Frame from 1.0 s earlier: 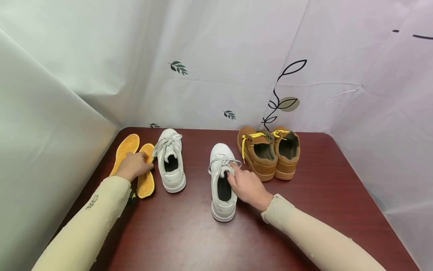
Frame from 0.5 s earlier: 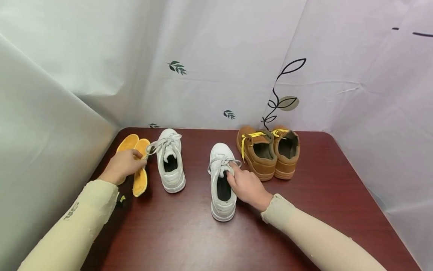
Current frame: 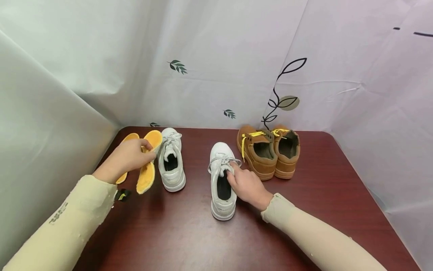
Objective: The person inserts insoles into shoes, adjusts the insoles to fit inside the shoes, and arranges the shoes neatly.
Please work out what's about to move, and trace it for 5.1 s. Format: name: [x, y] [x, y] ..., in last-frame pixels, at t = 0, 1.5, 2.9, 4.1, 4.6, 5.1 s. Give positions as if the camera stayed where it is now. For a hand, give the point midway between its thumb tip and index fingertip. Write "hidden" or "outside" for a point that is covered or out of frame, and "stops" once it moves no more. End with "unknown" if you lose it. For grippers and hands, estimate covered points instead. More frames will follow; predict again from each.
yellow insole: [149, 162] [216, 202] [216, 205] [221, 202] [220, 203] [225, 197]
left hand: [147, 154] [215, 200] [216, 198] [223, 197] [220, 197] [226, 201]

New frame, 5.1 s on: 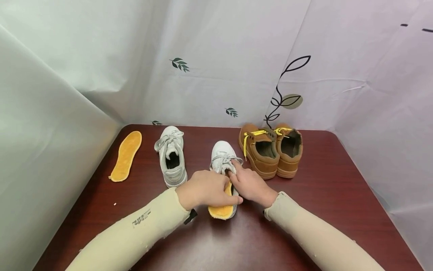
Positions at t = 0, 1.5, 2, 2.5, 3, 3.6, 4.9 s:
yellow insole: [226, 196] [229, 194] [228, 191] [228, 188] [227, 185] stops
left hand: [227, 200] [228, 201] [224, 195] [227, 190] [227, 204] [230, 204] [210, 182]
right hand: [228, 167] [228, 167] [228, 166] [228, 167] [227, 167] [227, 167] [218, 209]

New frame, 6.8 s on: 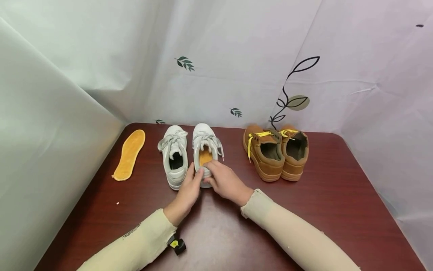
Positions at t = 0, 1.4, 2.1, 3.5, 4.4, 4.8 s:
white sneaker: [175, 157] [175, 157] [175, 157] [191, 151] [237, 184] [235, 192]
left hand: [193, 166] [153, 146] [151, 152] [168, 150] [220, 184] [221, 191]
right hand: [199, 177] [165, 180] [170, 178] [191, 199] [227, 231] [229, 233]

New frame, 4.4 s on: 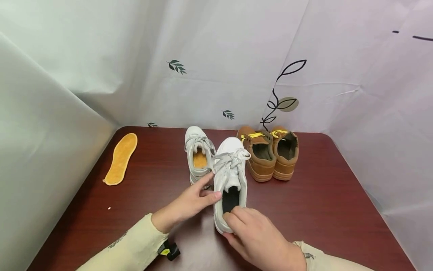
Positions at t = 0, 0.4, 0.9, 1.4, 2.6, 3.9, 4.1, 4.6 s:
white sneaker: [230, 184] [228, 193] [221, 190] stops
left hand: [214, 184] [214, 191] [208, 189] [208, 189] [210, 190] [209, 189] [203, 191] [150, 158]
right hand: [222, 230] [223, 232] [216, 226] [219, 214] [225, 172] stops

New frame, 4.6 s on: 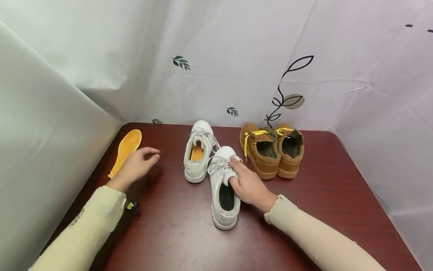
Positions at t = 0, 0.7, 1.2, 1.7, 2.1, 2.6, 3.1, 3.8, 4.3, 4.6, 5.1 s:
yellow insole: [124, 152] [128, 152] [134, 160] [136, 160] [137, 166] [142, 167] [154, 168] [186, 202] [203, 224] [213, 213] [218, 207]
left hand: [154, 154] [132, 155] [134, 155] [136, 155] [137, 157] [139, 162] [153, 163] [189, 194] [206, 216] [212, 209] [219, 202]

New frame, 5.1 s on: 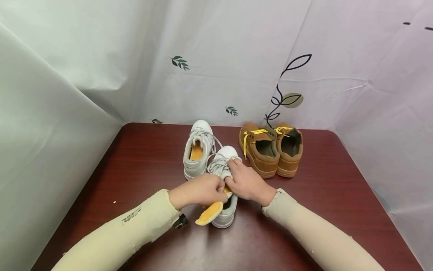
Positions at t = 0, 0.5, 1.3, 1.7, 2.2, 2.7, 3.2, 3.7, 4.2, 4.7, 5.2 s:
yellow insole: [216, 205] [220, 218] [219, 208] [219, 209] [223, 206] [229, 205] [231, 198] [229, 198] [227, 198] [224, 195] [224, 195]
left hand: [218, 200] [221, 212] [221, 204] [220, 211] [221, 202] [229, 211] [223, 206] [224, 199] [230, 211] [228, 213] [221, 221]

